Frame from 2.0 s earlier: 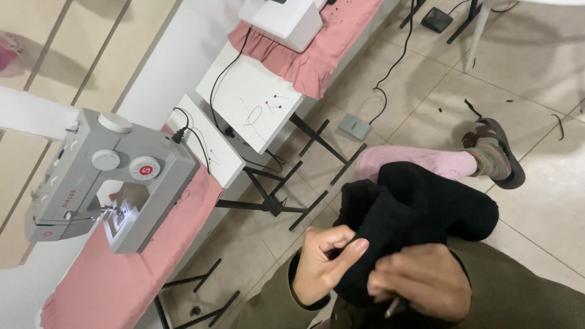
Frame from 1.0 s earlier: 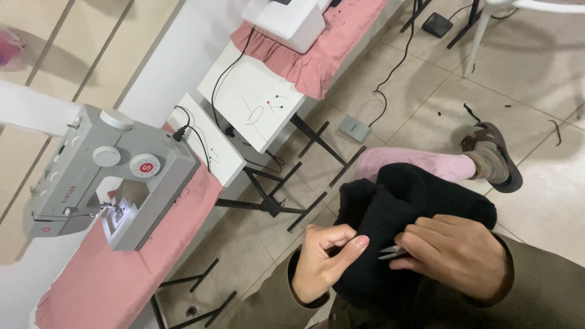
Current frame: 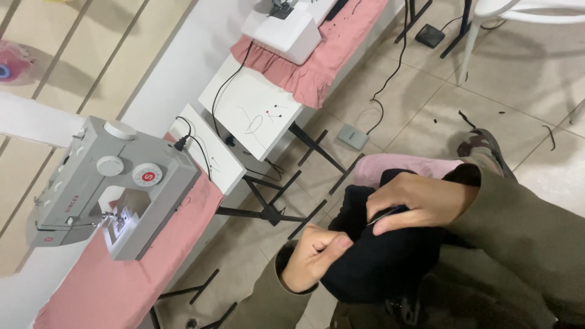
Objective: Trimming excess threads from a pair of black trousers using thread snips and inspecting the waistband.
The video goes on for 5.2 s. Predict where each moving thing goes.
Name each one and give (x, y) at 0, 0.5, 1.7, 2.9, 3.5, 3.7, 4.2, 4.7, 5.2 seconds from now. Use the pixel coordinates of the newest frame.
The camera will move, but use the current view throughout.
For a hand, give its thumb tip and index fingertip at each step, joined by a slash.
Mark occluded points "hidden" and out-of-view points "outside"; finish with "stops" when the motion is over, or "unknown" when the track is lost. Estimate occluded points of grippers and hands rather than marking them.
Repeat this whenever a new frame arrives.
black trousers: (384, 247) (379, 242) (372, 186) (367, 181) (365, 182) (364, 180) (364, 184) (367, 183) (370, 185)
thread snips: (386, 214) (401, 196) (396, 216) (388, 221) (390, 222) (367, 222) (399, 238) (371, 225) (380, 259)
left hand: (347, 237)/(336, 257) (326, 226)/(324, 249) (348, 224)/(348, 213) (371, 233)/(372, 222) (364, 229)/(365, 216) (361, 222)/(365, 216) (357, 219)/(357, 212) (355, 219)/(355, 214) (349, 213)/(352, 215)
right hand: (379, 228)/(375, 220) (391, 214)/(397, 212) (402, 203)/(391, 194) (378, 209)/(375, 200) (373, 221)/(373, 209) (364, 222)/(357, 202) (387, 247)/(380, 239) (373, 222)/(361, 205) (384, 257)/(371, 243)

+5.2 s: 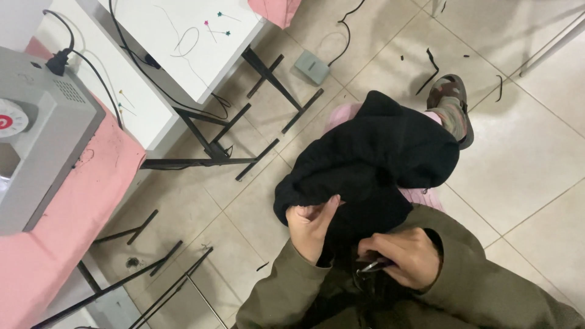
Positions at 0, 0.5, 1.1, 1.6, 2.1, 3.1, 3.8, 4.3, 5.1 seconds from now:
black trousers: (366, 166) (365, 165) (370, 163) (370, 163) (370, 163) (383, 216) (511, 270) (422, 217) outside
thread snips: (373, 265) (359, 265) (324, 201) hidden hidden (459, 181) outside outside outside
left hand: (336, 201)/(339, 203) (312, 217)/(327, 228) (306, 221)/(311, 215) (175, 48)/(175, 47) (167, 66)/(144, 26) (321, 203)/(327, 200) (445, 323)/(435, 254) (210, 258)/(196, 235) outside
right hand: (376, 260)/(363, 245) (366, 274)/(358, 251) (330, 213)/(339, 205) (436, 276)/(428, 278) outside (443, 190)/(437, 162) outside outside outside

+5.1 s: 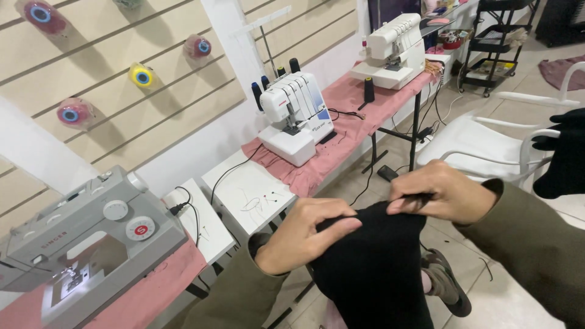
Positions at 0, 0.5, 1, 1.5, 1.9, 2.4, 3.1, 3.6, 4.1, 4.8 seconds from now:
black trousers: (375, 260) (379, 250) (381, 258) (381, 259) (380, 263) (361, 252) (359, 249) (371, 246) (389, 217) (349, 190)
thread snips: (416, 198) (478, 169) (408, 206) (426, 206) (409, 210) (411, 252) (449, 227) (442, 190) (461, 143) (429, 105)
left hand: (356, 226)/(350, 222) (314, 221)/(295, 234) (361, 223)/(357, 221) (345, 222)/(335, 224) (364, 223)/(359, 219) (339, 203)/(337, 212) (319, 194)/(327, 204) (349, 204)/(354, 215) (333, 190)/(314, 196) (299, 155)/(300, 143)
right hand: (393, 209)/(404, 201) (445, 183)/(449, 176) (384, 213)/(389, 211) (402, 214)/(409, 210) (386, 218)/(390, 215) (386, 245)/(378, 232) (433, 218)/(438, 210) (420, 192)/(406, 174) (436, 162)/(445, 148) (411, 125)/(398, 106)

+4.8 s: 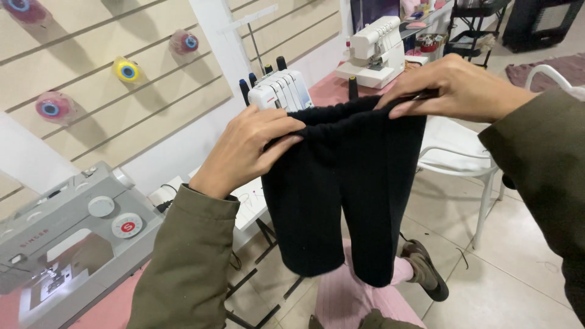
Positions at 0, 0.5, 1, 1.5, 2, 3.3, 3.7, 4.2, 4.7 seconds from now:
black trousers: (343, 178) (344, 198) (342, 191) (340, 202) (326, 224) (338, 204) (334, 194) (338, 187) (334, 187)
thread snips: (419, 96) (447, 91) (425, 114) (399, 119) (399, 134) (396, 118) (400, 114) hidden hidden
left hand: (296, 141)/(297, 130) (230, 127)/(243, 136) (279, 158)/(262, 154) (298, 164)/(282, 153) (277, 175)/(276, 167) (262, 145)/(264, 159) (265, 148)/(267, 159) (267, 149)/(271, 150) (272, 151)/(274, 154)
right hand: (402, 115)/(390, 97) (424, 118)/(417, 102) (404, 131)/(399, 117) (380, 126)/(380, 118) (381, 142)/(386, 135) (384, 127)/(367, 120) (390, 121)/(374, 112) unknown

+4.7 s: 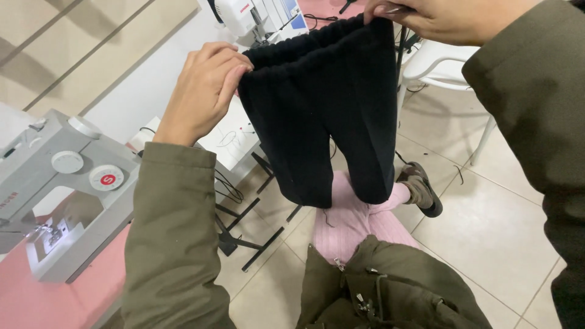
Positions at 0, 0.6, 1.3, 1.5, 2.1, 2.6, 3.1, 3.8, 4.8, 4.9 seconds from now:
black trousers: (324, 110) (327, 110) (324, 96) (326, 99) (328, 106) (324, 120) (328, 94) (346, 193) (353, 206) (351, 208)
thread snips: hidden outside outside outside outside outside (393, 31) hidden (443, 235) (442, 237)
left hand: (241, 67)/(246, 72) (226, 55)/(222, 72) (244, 60)/(234, 57) (237, 60)/(234, 59) (233, 63)/(232, 64) (217, 63)/(230, 77) (237, 76)/(240, 61) (328, 265)/(334, 246) (288, 249)/(279, 241) (285, 255)/(278, 241)

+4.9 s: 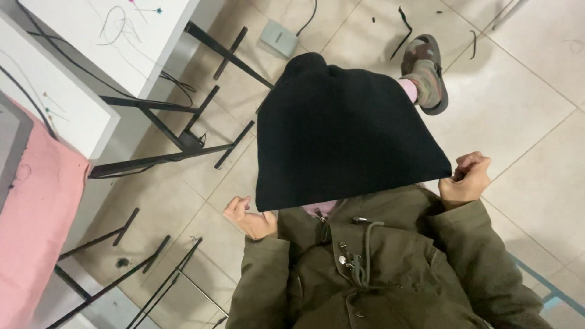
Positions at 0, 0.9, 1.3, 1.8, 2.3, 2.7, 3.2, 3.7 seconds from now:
black trousers: (343, 139) (338, 136) (340, 140) (338, 131) (329, 105) (316, 87) (481, 242) outside
thread snips: (460, 173) (411, 189) (458, 176) (406, 188) (453, 126) hidden hidden hidden
left hand: (258, 206)/(245, 198) (294, 202)/(278, 191) (254, 195)/(231, 199) (310, 204)/(316, 189) (270, 135)/(278, 108) (94, 32)/outside unknown
right hand: (451, 165)/(467, 166) (413, 181)/(419, 178) (453, 169)/(466, 166) (399, 191)/(401, 171) (425, 112)/(429, 92) unknown

